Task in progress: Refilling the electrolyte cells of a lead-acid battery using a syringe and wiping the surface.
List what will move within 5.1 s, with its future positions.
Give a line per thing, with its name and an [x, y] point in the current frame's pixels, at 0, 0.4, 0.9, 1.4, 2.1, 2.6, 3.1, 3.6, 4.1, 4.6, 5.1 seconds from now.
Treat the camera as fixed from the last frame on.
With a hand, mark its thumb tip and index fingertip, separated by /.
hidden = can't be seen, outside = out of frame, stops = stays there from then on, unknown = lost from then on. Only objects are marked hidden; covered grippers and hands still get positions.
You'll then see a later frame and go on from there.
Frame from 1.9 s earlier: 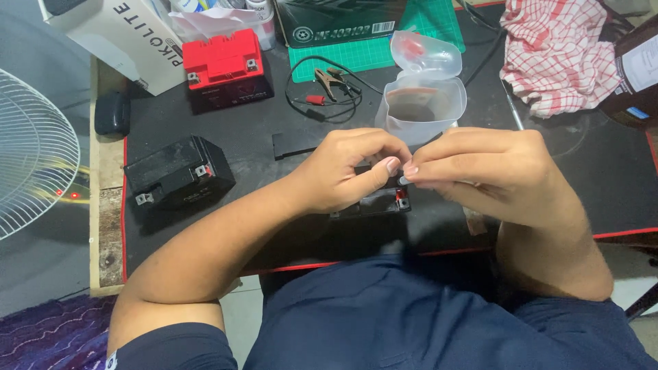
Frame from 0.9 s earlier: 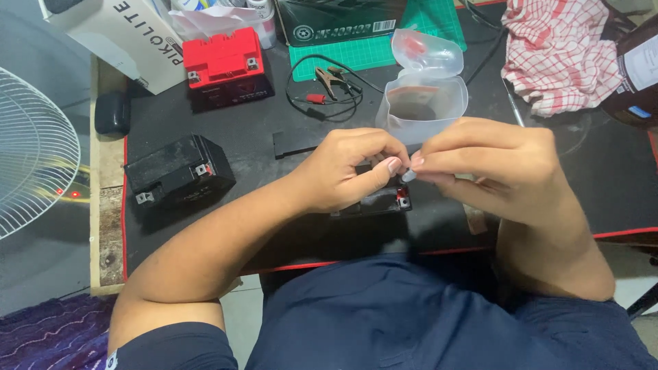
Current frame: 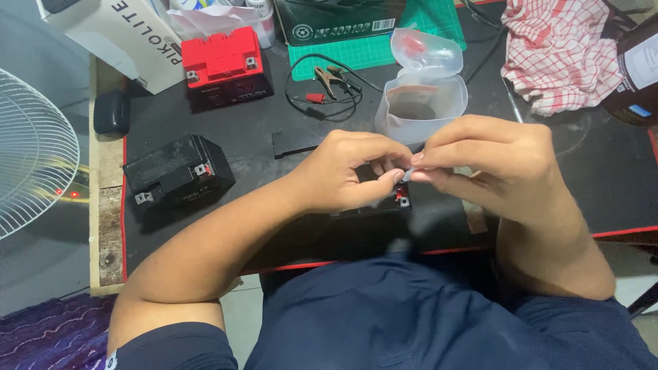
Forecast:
clear syringe with blue needle hub: [410, 174] [409, 172] [409, 168] [411, 165] [413, 164] [412, 165] [411, 165] [411, 165] [411, 166] [413, 166] [430, 160]
left hand: [398, 174]/[407, 167] [406, 181]/[413, 168] [403, 181]/[413, 161] [403, 177]/[412, 166] [403, 180]/[414, 161] [389, 177]/[414, 164] [378, 177]/[415, 162] [373, 177]/[414, 162] [376, 177]/[414, 165] [396, 178]/[405, 166] [404, 186]/[402, 170]
right hand: [415, 175]/[419, 163] [413, 177]/[413, 167] [417, 168]/[413, 161] [423, 159]/[451, 160] [419, 158]/[440, 140] [414, 157]/[433, 141] [415, 155]/[431, 140] [414, 154]/[427, 142] [413, 158]/[421, 149] [404, 174]/[404, 136] [424, 168]/[435, 128]

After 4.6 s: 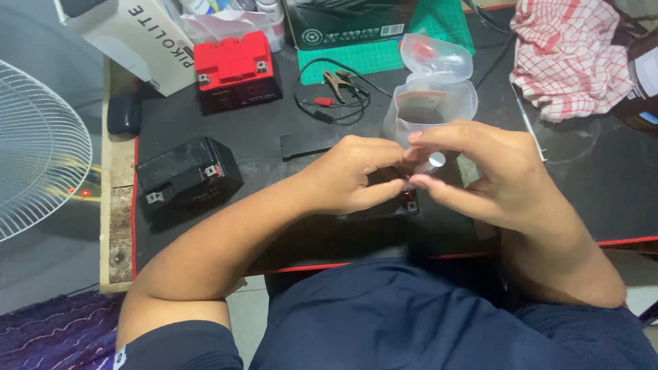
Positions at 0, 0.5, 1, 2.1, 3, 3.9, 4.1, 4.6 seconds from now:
clear syringe with blue needle hub: [423, 171] [440, 165] [528, 122] [516, 84] [478, 93] [548, 100] [544, 123] [518, 169]
left hand: [405, 182]/[415, 170] [413, 190]/[412, 174] [406, 180]/[374, 174] [406, 177]/[372, 179] [404, 178]/[370, 180] [406, 171]/[373, 177] [405, 170]/[372, 175] [406, 165]/[371, 173]
right hand: [414, 178]/[415, 141] [433, 173]/[446, 133] [539, 123]/[640, 58] [519, 80]/[579, 31] [496, 83]/[509, 58] [588, 97]/[638, 65] [599, 130]/[635, 102] [564, 176]/[592, 159]

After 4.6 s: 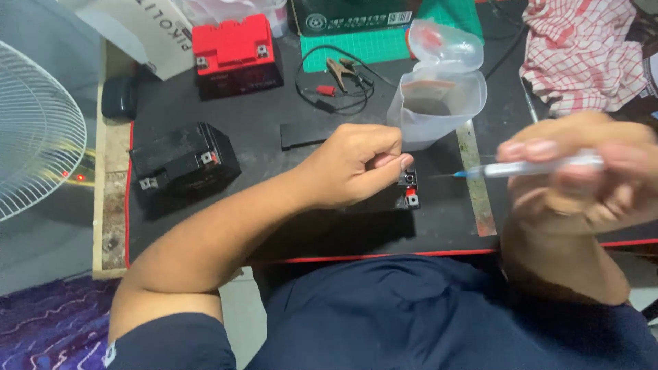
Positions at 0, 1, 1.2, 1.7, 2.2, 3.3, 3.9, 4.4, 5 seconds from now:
clear syringe with blue needle hub: [524, 168] [428, 168] [420, 170] [413, 172] [413, 170] [416, 176] [422, 165] stops
left hand: [407, 161]/[371, 168] [408, 171]/[376, 176] [408, 171]/[378, 176] [413, 176]/[416, 167] [413, 178]/[413, 169] [412, 178]/[411, 168] [416, 179]/[425, 170] stops
right hand: [572, 176]/[604, 159] [438, 159]/[433, 150] [425, 165]/[418, 156] [424, 167]/[415, 160] [425, 172]/[414, 156] [432, 182]/[410, 167] [442, 167]/[428, 158] [456, 164]/[442, 161] [453, 164]/[438, 152]

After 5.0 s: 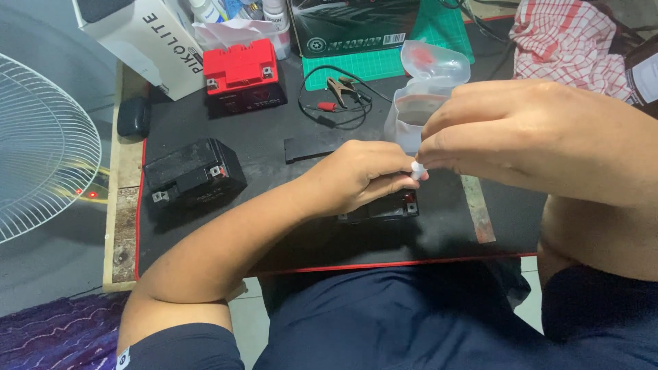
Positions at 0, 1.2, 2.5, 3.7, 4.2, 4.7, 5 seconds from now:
clear syringe with blue needle hub: [417, 170] [417, 170] [438, 176] [468, 91] [472, 97] [543, 121] [458, 174]
left hand: [411, 184]/[422, 174] [406, 191]/[412, 172] [409, 196]/[375, 172] [403, 188]/[367, 180] [400, 187]/[368, 180] [392, 176]/[365, 181] [392, 175]/[365, 181]
right hand: [444, 167]/[430, 156] [439, 167]/[431, 157] [458, 157]/[455, 186] [502, 65]/[482, 77] [498, 78]/[486, 87] [602, 128]/[554, 129] [490, 183]/[483, 188]

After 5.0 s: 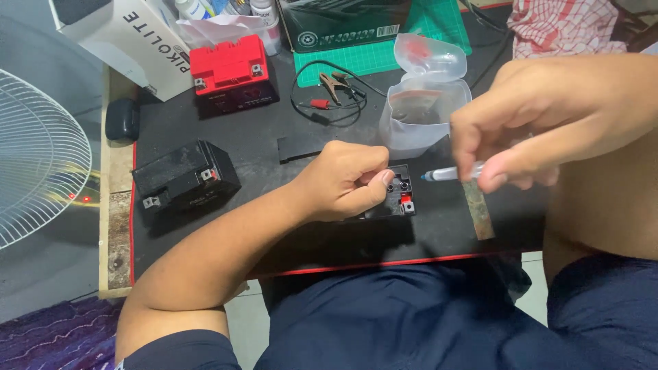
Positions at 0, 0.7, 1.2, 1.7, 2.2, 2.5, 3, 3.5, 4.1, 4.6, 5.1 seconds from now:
clear syringe with blue needle hub: [454, 173] [414, 182] [409, 183] [418, 172] stops
left hand: [387, 174]/[359, 181] [397, 184]/[389, 175] [400, 189]/[408, 175] [405, 187]/[412, 175] [407, 188]/[407, 181] [406, 187]/[405, 184] [405, 186]/[412, 182] [394, 176]/[417, 172] [392, 176]/[412, 174] [393, 177]/[411, 174] [400, 183]/[412, 179]
right hand: [488, 183]/[481, 186] [424, 184]/[435, 195] [418, 184]/[430, 193] [428, 186]/[421, 169] [443, 163]/[428, 160] [443, 167]/[428, 163] [448, 162]/[440, 154] [440, 161]/[438, 154] [443, 163]/[437, 157] [442, 164]/[433, 159] [447, 165]/[432, 160]

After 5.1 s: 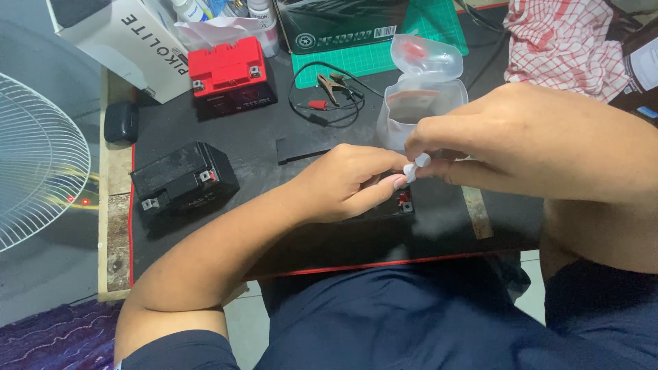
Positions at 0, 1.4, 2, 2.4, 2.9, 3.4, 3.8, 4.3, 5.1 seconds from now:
right hand: [445, 164]/[431, 159] [407, 165]/[411, 160] [422, 161]/[402, 177] [412, 168]/[403, 169] [426, 172]/[420, 166] [436, 159]/[418, 161] [434, 164]/[424, 165] [429, 170]/[431, 167] [444, 167]/[437, 161]

